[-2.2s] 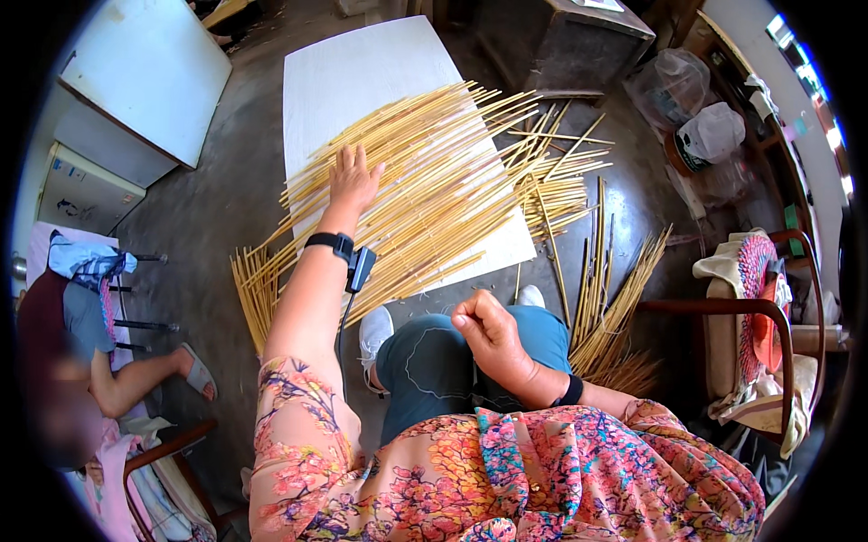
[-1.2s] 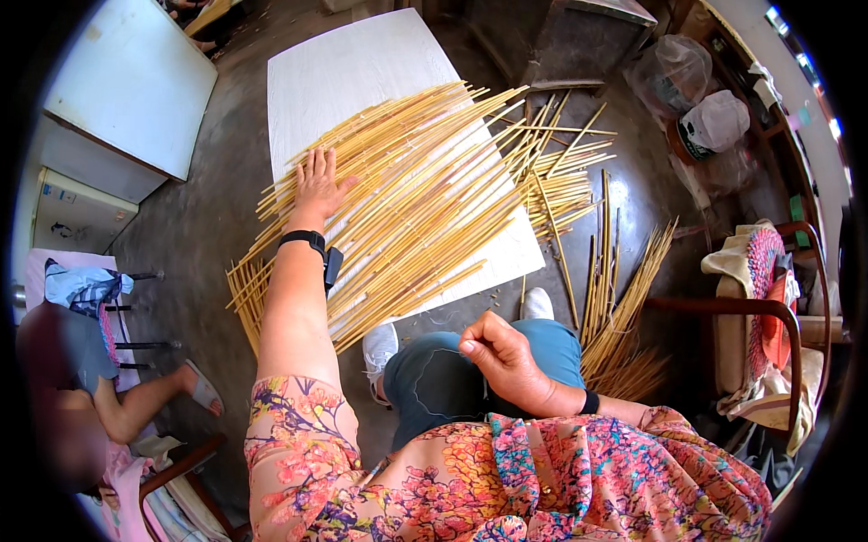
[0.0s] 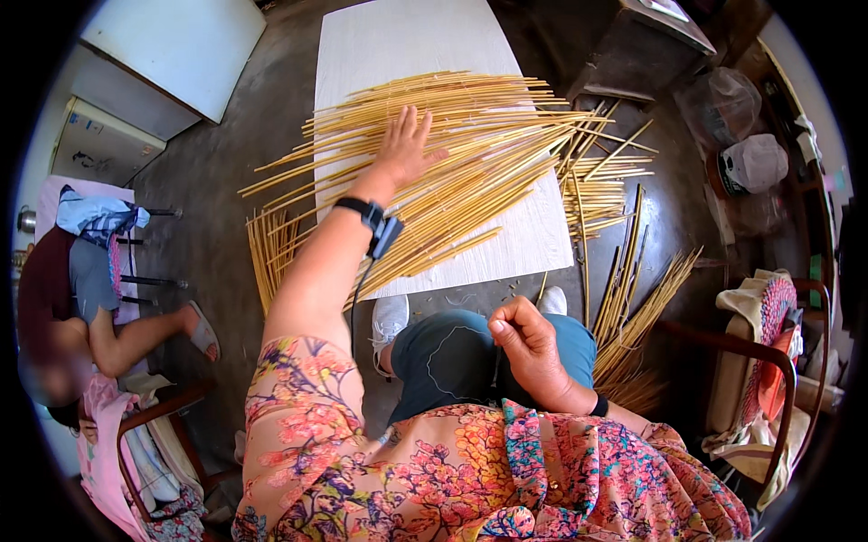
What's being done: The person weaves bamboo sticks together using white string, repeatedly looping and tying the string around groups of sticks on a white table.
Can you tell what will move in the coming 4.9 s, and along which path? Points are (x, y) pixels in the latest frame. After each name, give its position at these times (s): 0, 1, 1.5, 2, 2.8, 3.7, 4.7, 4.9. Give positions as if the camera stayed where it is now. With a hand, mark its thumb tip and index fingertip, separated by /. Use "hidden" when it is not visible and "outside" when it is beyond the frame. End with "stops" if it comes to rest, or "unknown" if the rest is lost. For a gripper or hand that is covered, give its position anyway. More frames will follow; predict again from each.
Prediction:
left hand: (451, 154)/(430, 113) (453, 245)/(467, 192) (431, 121)/(408, 97) (441, 123)/(417, 93) (455, 174)/(432, 138) unknown
right hand: (490, 325)/(497, 328) (491, 325)/(498, 326) (496, 327)/(501, 333) (503, 326)/(505, 331) (499, 317)/(498, 322) (498, 326)/(502, 333) (496, 325)/(498, 332) (512, 310)/(509, 320)

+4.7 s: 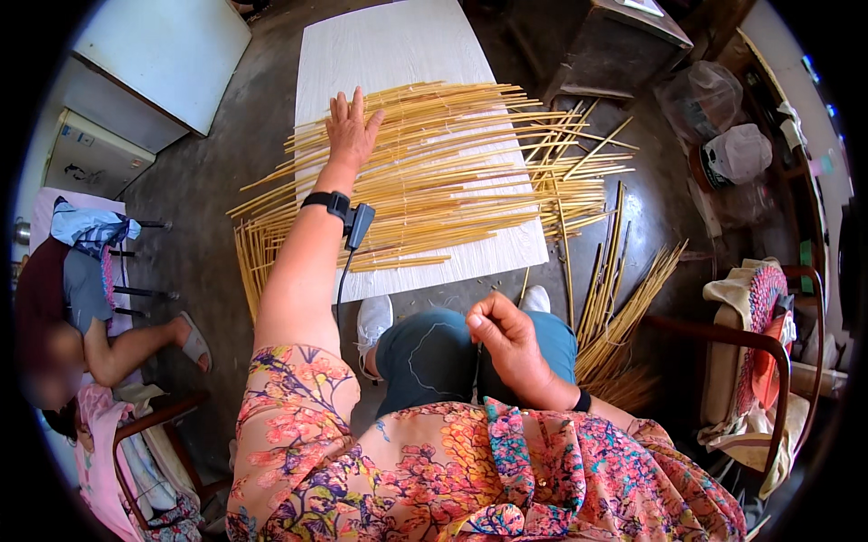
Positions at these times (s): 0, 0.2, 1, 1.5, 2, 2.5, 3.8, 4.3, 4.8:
white string: (412, 352) (409, 361) (472, 421) (459, 459) outside outside (449, 444) (442, 423) (440, 424)
sewing needle: hidden hidden hidden hidden hidden hidden (489, 392) (447, 406) (443, 410)
left hand: (384, 114)/(356, 88) (386, 146)/(366, 114) (481, 368)/(481, 362) (413, 419)/(419, 420) unknown
right hand: (471, 317)/(474, 324) (485, 301)/(484, 311) (487, 353)/(497, 351) (562, 365)/(551, 367) (620, 519)/(613, 508) (595, 541)/(594, 523) (486, 411)/(483, 408) (456, 421)/(447, 412) (455, 429)/(449, 417)

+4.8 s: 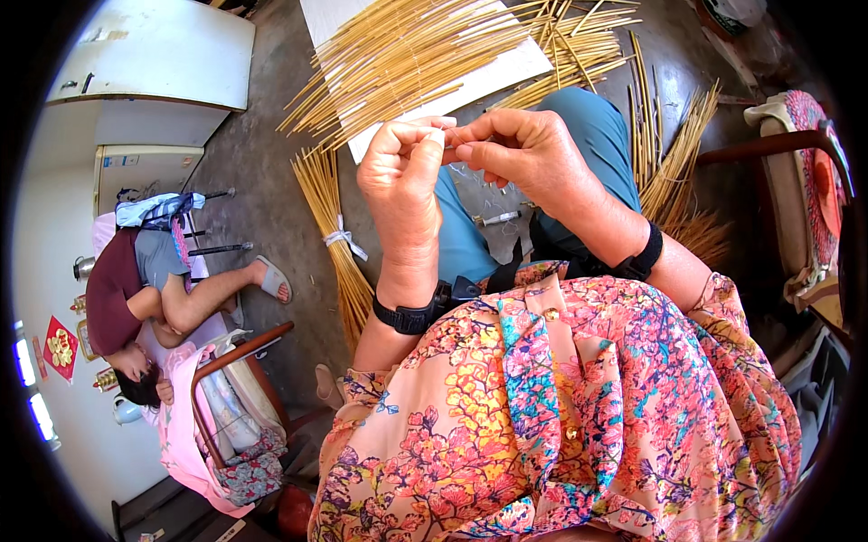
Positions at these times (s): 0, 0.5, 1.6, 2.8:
white string: (449, 146) (449, 141) (451, 136) (488, 109)
left hand: (433, 134)/(436, 135) (433, 134)/(436, 134) (434, 132)/(439, 130) (447, 123)/(462, 126)
right hand: (465, 148)/(462, 149) (460, 150)/(461, 145) (465, 150)/(464, 150) (553, 66)/(554, 69)

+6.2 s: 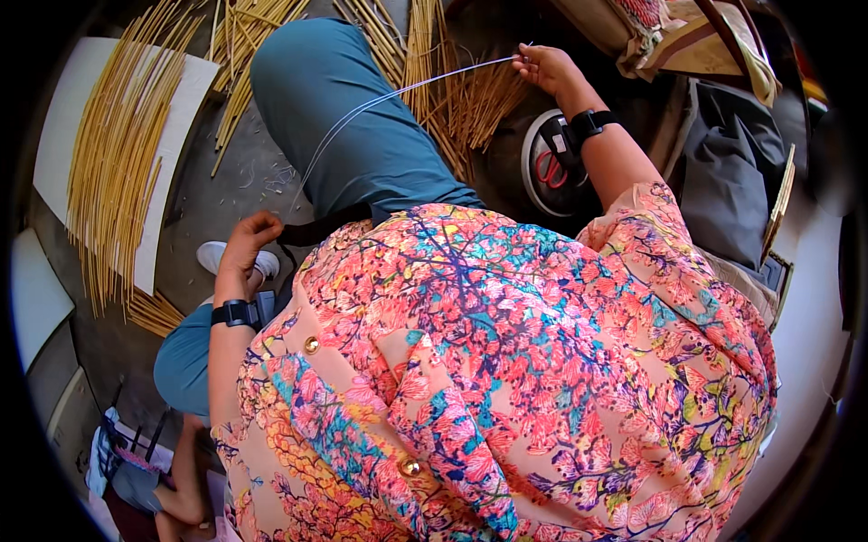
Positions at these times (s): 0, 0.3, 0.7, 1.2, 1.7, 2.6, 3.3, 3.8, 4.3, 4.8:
white string: (380, 99) (321, 152) (292, 164) (294, 150) (249, 163) (289, 121) (337, 96) (354, 93) (286, 139) (311, 124)
red-handled scissors: (553, 165) (553, 165) (514, 164) (424, 168) (254, 195) (236, 196) (218, 188) (218, 199) (319, 96) (560, 160)
left hand: (280, 229)/(278, 228) (255, 235)/(255, 234) (229, 244)/(231, 244) (219, 209)/(222, 210) (205, 190)/(209, 192) (212, 177)/(215, 177) (205, 185)/(207, 189) (214, 174)/(208, 148) (214, 155)/(221, 152) (206, 162)/(215, 149)
right hand: (520, 40)/(516, 47) (530, 99)/(530, 104) (536, 162)/(535, 166) (542, 129)/(545, 130) (298, 196)/(291, 165) (240, 207)/(278, 164) (225, 180)/(265, 187) (219, 165)/(261, 189) (351, 18)/(332, 97) (543, 151)/(559, 166)

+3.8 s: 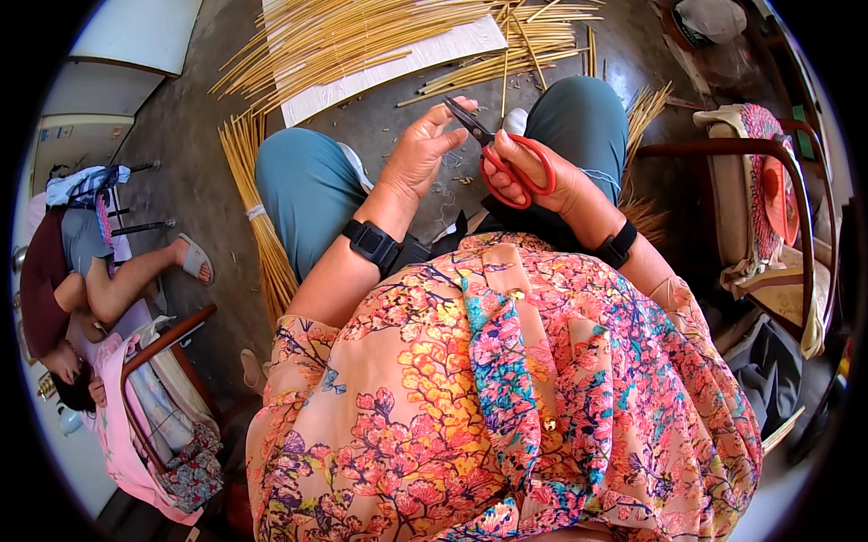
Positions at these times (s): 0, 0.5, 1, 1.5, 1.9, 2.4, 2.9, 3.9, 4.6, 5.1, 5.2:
white string: (597, 176) (535, 159) (534, 161) (554, 147) (500, 125) (416, 134) (417, 125) (421, 129) (457, 157) (441, 147) (449, 150)
red-handled scissors: (499, 152) (618, 173) (634, 316) hidden hidden hidden hidden hidden hidden hidden hidden
sewing needle: hidden (494, 133) (471, 119) hidden hidden hidden hidden hidden hidden hidden hidden
left hand: (463, 124)/(468, 103) (481, 115)/(486, 119) (457, 110)/(468, 109) (448, 45)/(453, 0) (387, 7)/outside (347, 63)/(345, 20) (373, 94)/(366, 69) (391, 97)/(395, 102) (406, 121)/(407, 127) (429, 103)/(433, 82) (434, 112)/(441, 102)
right hand: (494, 128)/(494, 172) (647, 142)/(599, 171) (626, 302)/(627, 321) (615, 310)/(621, 314) (660, 200)/(641, 148) (372, 90)/(372, 72) (390, 67)/(413, 73) (445, 126)/(453, 121) (453, 88)/(470, 87) (443, 108)/(441, 85) (441, 108)/(439, 82)

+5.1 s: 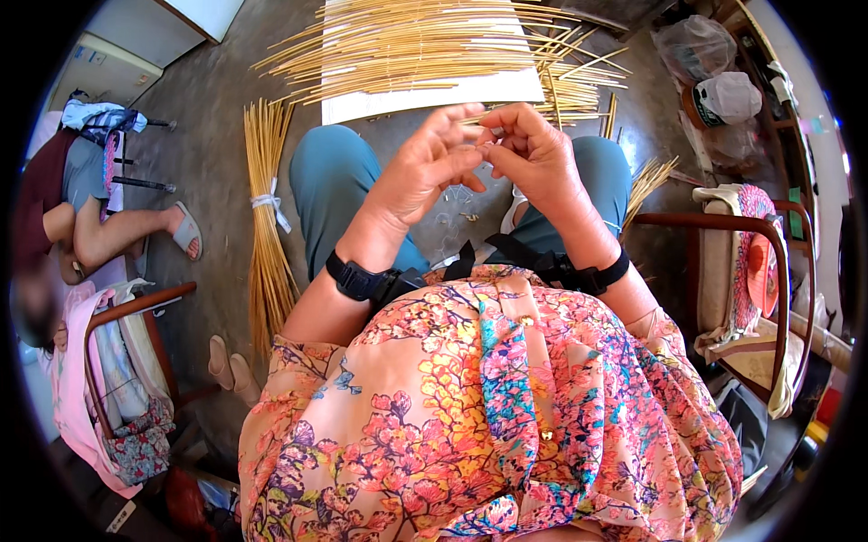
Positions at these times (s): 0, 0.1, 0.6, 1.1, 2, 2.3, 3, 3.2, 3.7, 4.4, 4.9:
white string: (475, 183) (480, 188) (483, 204) (490, 197) (483, 192) (487, 194) (489, 195) (488, 198) (489, 197) (477, 192) (506, 198)
left hand: (474, 141)/(478, 122) (475, 150)/(481, 142) (465, 155)/(469, 158) (463, 152)/(464, 156) (456, 152)/(457, 157) (437, 140)/(437, 144) (443, 147)/(445, 149) (449, 153)/(450, 155) (457, 151)/(456, 152) (453, 154)/(451, 154) (482, 175)/(480, 174)
right hand: (483, 148)/(486, 126) (482, 148)/(486, 123) (491, 149)/(492, 120) (506, 147)/(491, 110) (491, 157)/(494, 171) (505, 149)/(500, 142) (477, 152)/(473, 153) (481, 147)/(480, 145) (492, 140)/(492, 134) (471, 159)/(473, 159) (480, 140)/(477, 142)

